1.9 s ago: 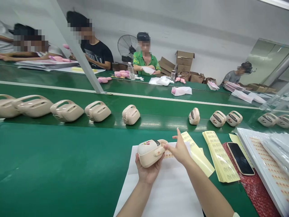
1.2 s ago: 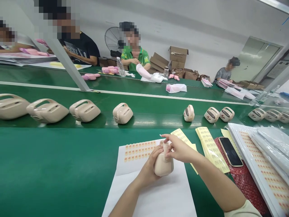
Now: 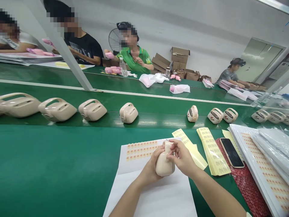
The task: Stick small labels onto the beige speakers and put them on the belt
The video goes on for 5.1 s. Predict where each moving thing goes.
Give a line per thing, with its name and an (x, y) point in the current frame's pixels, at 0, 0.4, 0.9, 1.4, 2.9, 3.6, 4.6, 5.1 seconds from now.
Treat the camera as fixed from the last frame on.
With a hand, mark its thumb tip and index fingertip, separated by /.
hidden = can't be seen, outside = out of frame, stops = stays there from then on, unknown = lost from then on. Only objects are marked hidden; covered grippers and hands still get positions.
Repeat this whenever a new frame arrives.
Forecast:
beige speaker with handle: (165, 162) (164, 160) (164, 161) (165, 161) (177, 113) (185, 113) stops
beige speaker with handle: (129, 113) (129, 113) (129, 113) (129, 113) (129, 113) (123, 110) (149, 150) (153, 152)
left hand: (166, 172)/(165, 150) (166, 173)/(164, 149) (166, 174)/(164, 148) (166, 173)/(164, 149) (166, 157)/(167, 152) (167, 158)/(170, 153) (132, 151)/(149, 141) (134, 153)/(152, 142)
right hand: (169, 158)/(168, 143) (166, 156)/(167, 139) (167, 157)/(166, 138) (169, 156)/(165, 138) (178, 110)/(183, 105) (130, 112)/(141, 106) (169, 145)/(167, 143) (173, 141)/(174, 143)

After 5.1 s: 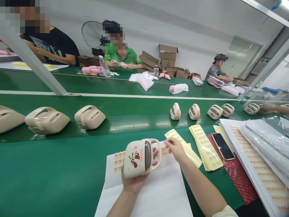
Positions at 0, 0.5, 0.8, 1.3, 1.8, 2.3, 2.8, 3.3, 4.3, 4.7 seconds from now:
beige speaker with handle: (140, 158) (144, 157) (141, 157) (152, 156) (150, 157) (148, 157) (119, 157) (117, 158) (131, 157) (140, 152)
left hand: (122, 161)/(143, 146) (129, 160)/(135, 147) (126, 156)/(135, 146) (145, 156)/(144, 145) (144, 156)/(142, 145) (138, 153)/(140, 146) (93, 165)/(114, 145) (97, 165)/(116, 148) (118, 159)/(128, 147) (133, 160)/(135, 146)
right hand: (165, 141)/(167, 143) (182, 141)/(184, 141) (183, 140)/(183, 141) (166, 151)/(169, 153) (158, 158)/(161, 159) (168, 141)/(167, 137) (146, 147)/(140, 136) (150, 141)/(154, 132) (142, 152)/(156, 135) (163, 140)/(168, 128)

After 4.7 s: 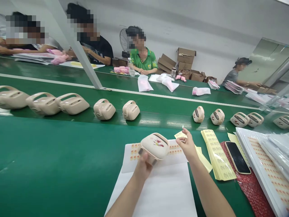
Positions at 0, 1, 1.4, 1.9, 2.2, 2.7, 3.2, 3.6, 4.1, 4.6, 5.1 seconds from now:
beige speaker with handle: (154, 146) (167, 160) (167, 161) (167, 163) (170, 139) (176, 114) (184, 114) stops
beige speaker with handle: (131, 110) (131, 110) (131, 110) (131, 110) (131, 110) (131, 110) (120, 111) (144, 141) (159, 151) (163, 151) (167, 154)
left hand: (148, 153)/(150, 141) (168, 173)/(167, 149) (167, 175)/(167, 149) (167, 179)/(166, 151) (167, 156)/(165, 146) (174, 160)/(175, 155) (169, 154)/(173, 153) (145, 148)/(153, 141) (137, 150)/(149, 142) (147, 150)/(151, 141) (161, 154)/(159, 143)
right hand: (176, 140)/(181, 129) (172, 157)/(165, 135) (170, 161)/(173, 133) (169, 145)/(169, 135) (177, 128)/(179, 121) (174, 109)/(182, 99) (136, 114)/(145, 107) (158, 142)/(159, 128) (192, 143)/(192, 146) (190, 145)/(191, 147) (189, 141)/(191, 146)

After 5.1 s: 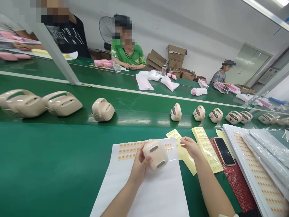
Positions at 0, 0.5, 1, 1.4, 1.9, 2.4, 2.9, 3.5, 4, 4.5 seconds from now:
beige speaker with handle: (155, 154) (153, 153) (149, 154) (104, 151) (105, 149) (140, 150) (157, 151) (158, 152) (162, 154) (166, 154)
left hand: (150, 154)/(148, 143) (148, 152)/(148, 143) (143, 150)/(145, 144) (82, 155)/(103, 137) (81, 158)/(106, 139) (125, 149)/(137, 140) (141, 147)/(153, 141) (144, 149)/(154, 140) (148, 151)/(159, 139) (151, 152)/(162, 144)
right hand: (180, 139)/(182, 143) (159, 150)/(161, 153) (165, 144)/(163, 147) (144, 143)/(141, 132) (135, 146)/(128, 140) (180, 132)/(185, 124) (188, 147)/(190, 137) (175, 150)/(179, 144) (172, 150)/(178, 145) (174, 150)/(178, 149)

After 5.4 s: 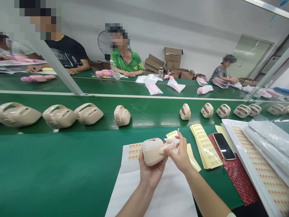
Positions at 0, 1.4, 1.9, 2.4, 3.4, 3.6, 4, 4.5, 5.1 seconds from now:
beige speaker with handle: (155, 151) (155, 165) (154, 171) (165, 112) (172, 111) stops
beige speaker with handle: (122, 116) (122, 116) (122, 116) (122, 116) (130, 133) (134, 156) (141, 152) (145, 155) (150, 158)
left hand: (144, 151)/(153, 140) (157, 183)/(156, 152) (156, 194)/(155, 154) (164, 165)/(165, 156) (136, 150)/(153, 145) (127, 154)/(137, 143) (128, 153)/(139, 142) (130, 154)/(137, 146) (139, 151)/(150, 147)
right hand: (166, 149)/(177, 132) (162, 167)/(165, 146) (160, 153)/(158, 142) (171, 112)/(174, 105) (139, 129)/(146, 119) (149, 148)/(154, 139) (184, 148)/(186, 137) (187, 139)/(187, 141) (186, 140)/(186, 141)

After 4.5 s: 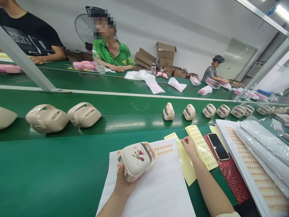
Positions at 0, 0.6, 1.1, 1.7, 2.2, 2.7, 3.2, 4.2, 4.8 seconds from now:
beige speaker with handle: (137, 160) (144, 164) (150, 162) (157, 159) (158, 160) (146, 159) (108, 159) (117, 156) (119, 157)
left hand: (120, 161)/(128, 150) (130, 156)/(143, 150) (142, 154)/(147, 148) (154, 149)/(154, 147) (154, 149)/(154, 148) (130, 151)/(143, 146) (83, 166)/(110, 142) (103, 160)/(117, 144) (105, 159)/(117, 145)
right hand: (183, 140)/(183, 142) (181, 140)/(181, 142) (179, 141)/(180, 142) (164, 154)/(167, 155) (161, 154)/(166, 158) (171, 137)/(171, 133) (131, 150)/(127, 148) (132, 149)/(141, 144) (137, 155)/(132, 149)

